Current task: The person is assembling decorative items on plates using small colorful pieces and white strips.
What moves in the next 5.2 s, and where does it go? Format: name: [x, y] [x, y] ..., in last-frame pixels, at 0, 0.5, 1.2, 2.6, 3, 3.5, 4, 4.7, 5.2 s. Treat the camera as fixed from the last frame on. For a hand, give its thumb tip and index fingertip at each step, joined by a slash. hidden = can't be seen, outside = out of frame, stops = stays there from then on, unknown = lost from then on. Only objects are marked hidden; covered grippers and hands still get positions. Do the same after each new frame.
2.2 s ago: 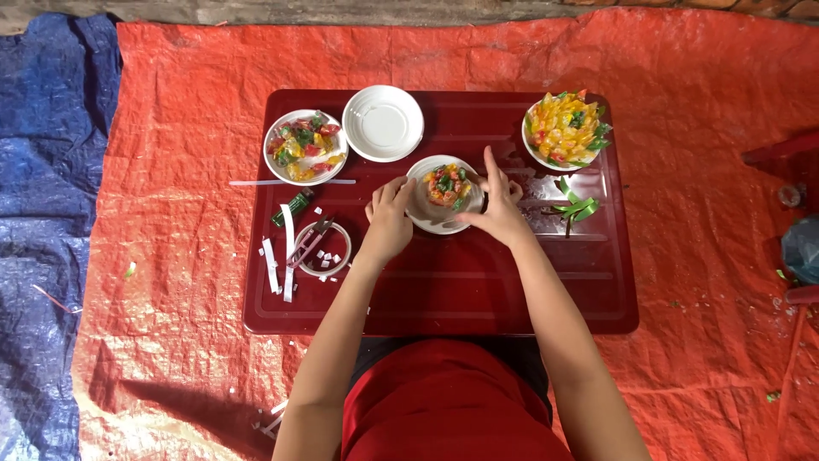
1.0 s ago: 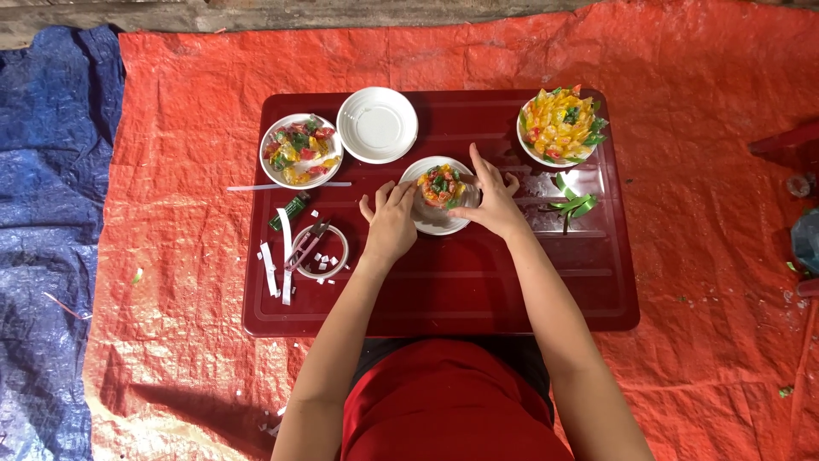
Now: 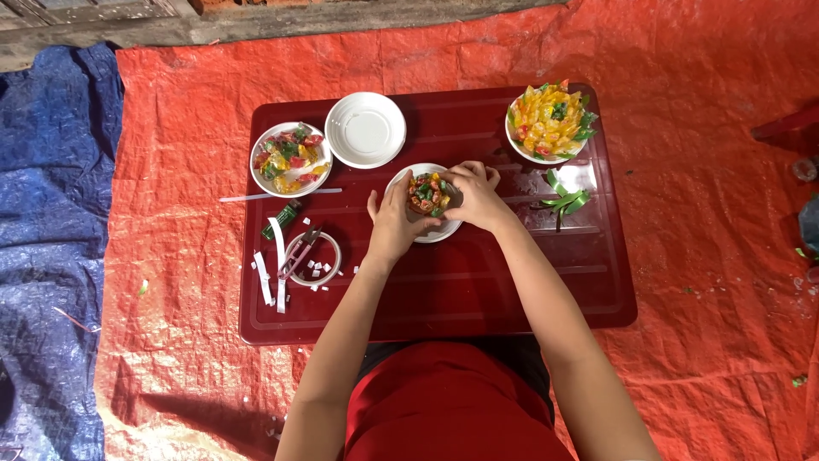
left hand: [443, 226]/[409, 170] [441, 224]/[410, 174] [440, 220]/[405, 168] [433, 218]/[390, 171] [383, 215]/[372, 168] [228, 197]/[209, 159] [250, 176]/[260, 162] [252, 153]/[265, 144] [250, 168]/[271, 143]
right hand: [444, 217]/[438, 178] [442, 215]/[439, 180] [436, 215]/[439, 178] [459, 187]/[473, 145] [462, 209]/[471, 184] [444, 241]/[447, 223] [454, 237]/[452, 221] [441, 264]/[435, 250] [436, 268]/[429, 256]

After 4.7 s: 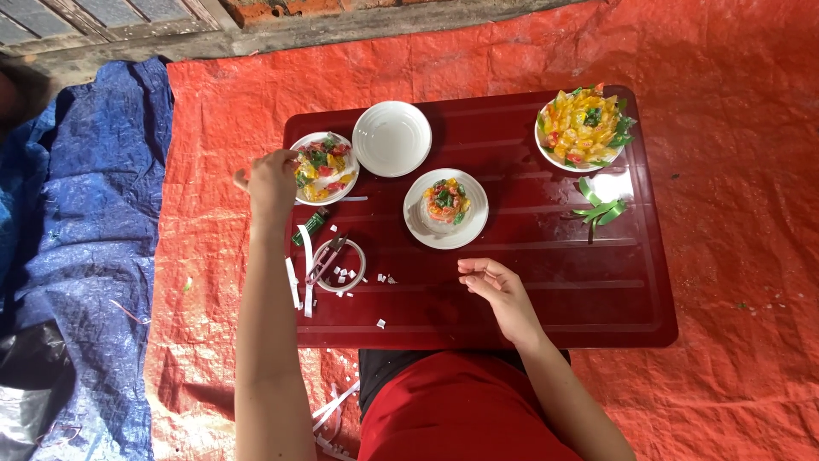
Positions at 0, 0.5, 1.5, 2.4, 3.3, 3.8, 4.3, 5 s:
yellow wrapped candy: hidden hidden hidden [293, 170] [477, 270] [466, 282] [485, 281] [462, 288]
left hand: [285, 168]/[297, 159] [283, 182]/[303, 157] [298, 181]/[295, 169] [305, 176]/[291, 179] [450, 295]/[455, 259] [454, 286]/[452, 287] [338, 267]/[322, 249] [327, 257]/[330, 245]
right hand: [466, 281]/[460, 266] [460, 285]/[454, 271] [464, 287]/[457, 274] [462, 286]/[456, 273] [480, 272]/[472, 257] [472, 283]/[462, 264] [473, 282]/[469, 275] [452, 295]/[443, 280]

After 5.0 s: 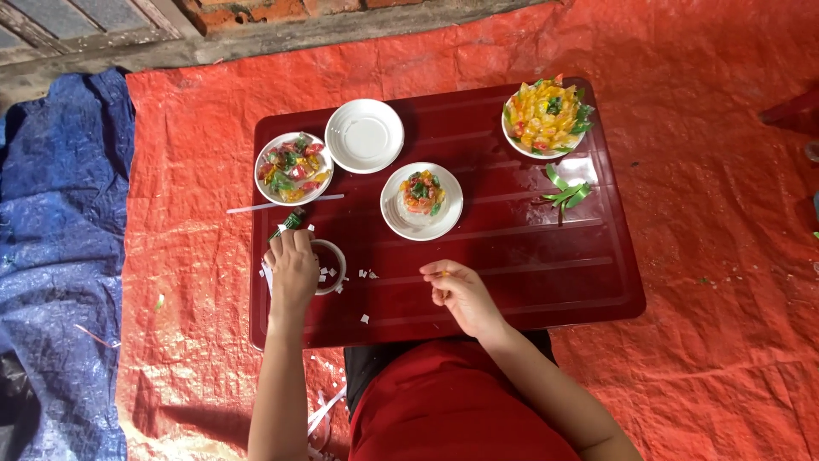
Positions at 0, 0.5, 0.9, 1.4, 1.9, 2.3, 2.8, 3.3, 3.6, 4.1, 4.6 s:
roll of white double-sided tape: [320, 266] [376, 276] [391, 280] [387, 285] [393, 266] [397, 265] [394, 267] [391, 272] [392, 279] stops
pink-handled thread snips: hidden hidden hidden hidden [286, 269] [312, 265] [294, 270] [332, 267] [340, 275] [341, 279] [342, 288]
yellow wrapped candy: [443, 275] [421, 295] hidden hidden hidden hidden hidden hidden hidden hidden hidden
left hand: [305, 256]/[308, 244] [350, 277]/[363, 250] [354, 273]/[373, 262] [353, 276]/[368, 263] [295, 267]/[294, 257] [322, 262]/[318, 250] [300, 267]/[311, 253] [342, 267]/[353, 250] [363, 268]/[369, 258] [361, 272]/[368, 265] [362, 279]/[365, 272]
right hand: [433, 283]/[424, 269] [403, 279]/[389, 264] [411, 283]/[397, 266] [408, 293]/[392, 271] [424, 280]/[409, 262] [427, 273]/[414, 260] [427, 276]/[414, 262] [424, 276]/[410, 263] [422, 287]/[407, 277] [418, 286]/[407, 280] [423, 283]/[413, 274]

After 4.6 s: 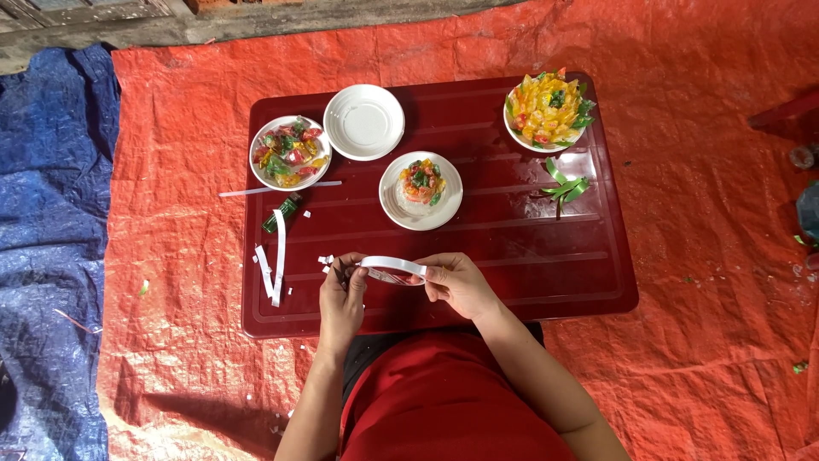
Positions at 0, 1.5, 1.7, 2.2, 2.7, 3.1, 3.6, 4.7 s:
roll of white double-sided tape: [393, 270] [389, 279] [389, 280] [387, 280] [384, 285] [343, 267] [324, 249] [326, 251]
pink-handled thread snips: [342, 275] [416, 312] [416, 312] [418, 311] [349, 280] [307, 260] [303, 227] [318, 253]
yellow wrapped candy: hidden hidden hidden hidden [440, 283] [442, 271] [443, 271] [453, 295]
left hand: [361, 267]/[365, 259] [420, 320]/[421, 340] [421, 320]/[420, 341] [419, 317]/[419, 341] [361, 299]/[340, 264] [325, 259]/[319, 243] [313, 237]/[298, 224] [430, 311]/[434, 304]
right hand: [422, 273]/[412, 263] [421, 301]/[412, 288] [420, 302]/[410, 289] [419, 304]/[409, 289] [414, 303]/[400, 285] [419, 280]/[403, 256] [420, 279]/[408, 258] [432, 322]/[416, 259]

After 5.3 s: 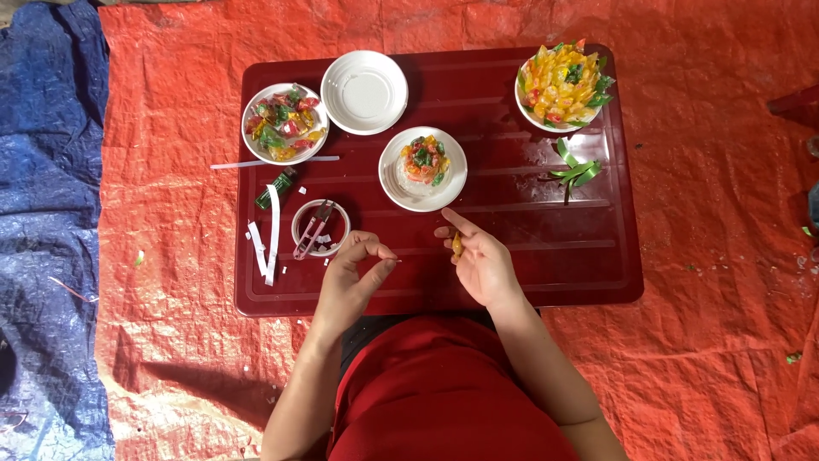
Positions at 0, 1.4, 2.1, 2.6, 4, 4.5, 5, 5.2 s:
yellow wrapped candy: [457, 245] [426, 239] [422, 242] [424, 242] [421, 241] [432, 227] [427, 235] [427, 233]
left hand: [392, 263]/[393, 260] [413, 255]/[414, 253] [415, 255]/[413, 254] [413, 255]/[412, 253] [409, 251]/[406, 229] [406, 239]/[406, 231] [414, 246]/[414, 248] [413, 247]/[415, 249]
right hand: [463, 243]/[446, 211] [434, 244]/[429, 232] [426, 247]/[421, 234] [426, 247]/[421, 233] [422, 255]/[432, 220] [433, 240]/[449, 207] [429, 249]/[448, 202] [429, 248]/[452, 204]

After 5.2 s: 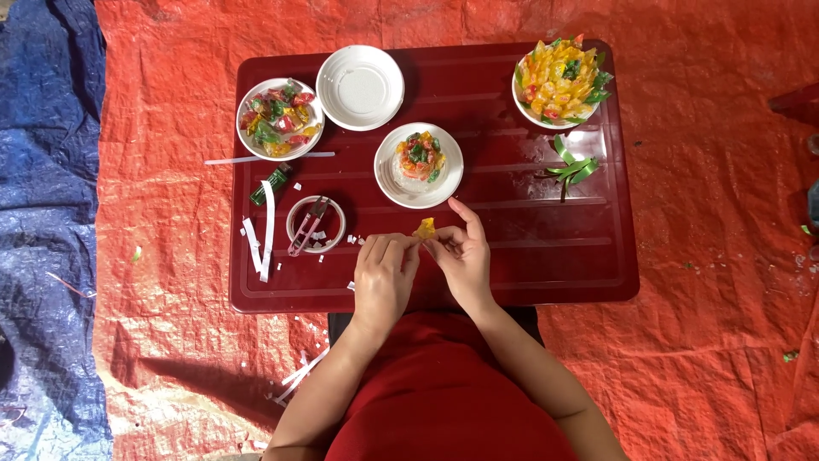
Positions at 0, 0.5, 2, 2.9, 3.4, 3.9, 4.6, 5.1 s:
yellow wrapped candy: [425, 229] [425, 234] [430, 231] [402, 217] [418, 180] stops
left hand: [410, 243]/[412, 245] [411, 247]/[411, 249] [375, 247]/[369, 237] [403, 215]/[402, 211] [414, 184]/[415, 180] [416, 184]/[417, 179] [416, 178]/[416, 175] [418, 187]/[391, 157]
right hand: [427, 244]/[450, 199] [427, 248]/[449, 202] [427, 244]/[431, 213] [445, 213]/[462, 166] [447, 183]/[445, 99] [437, 183]/[429, 110] [422, 192]/[423, 127] [427, 188]/[423, 130]

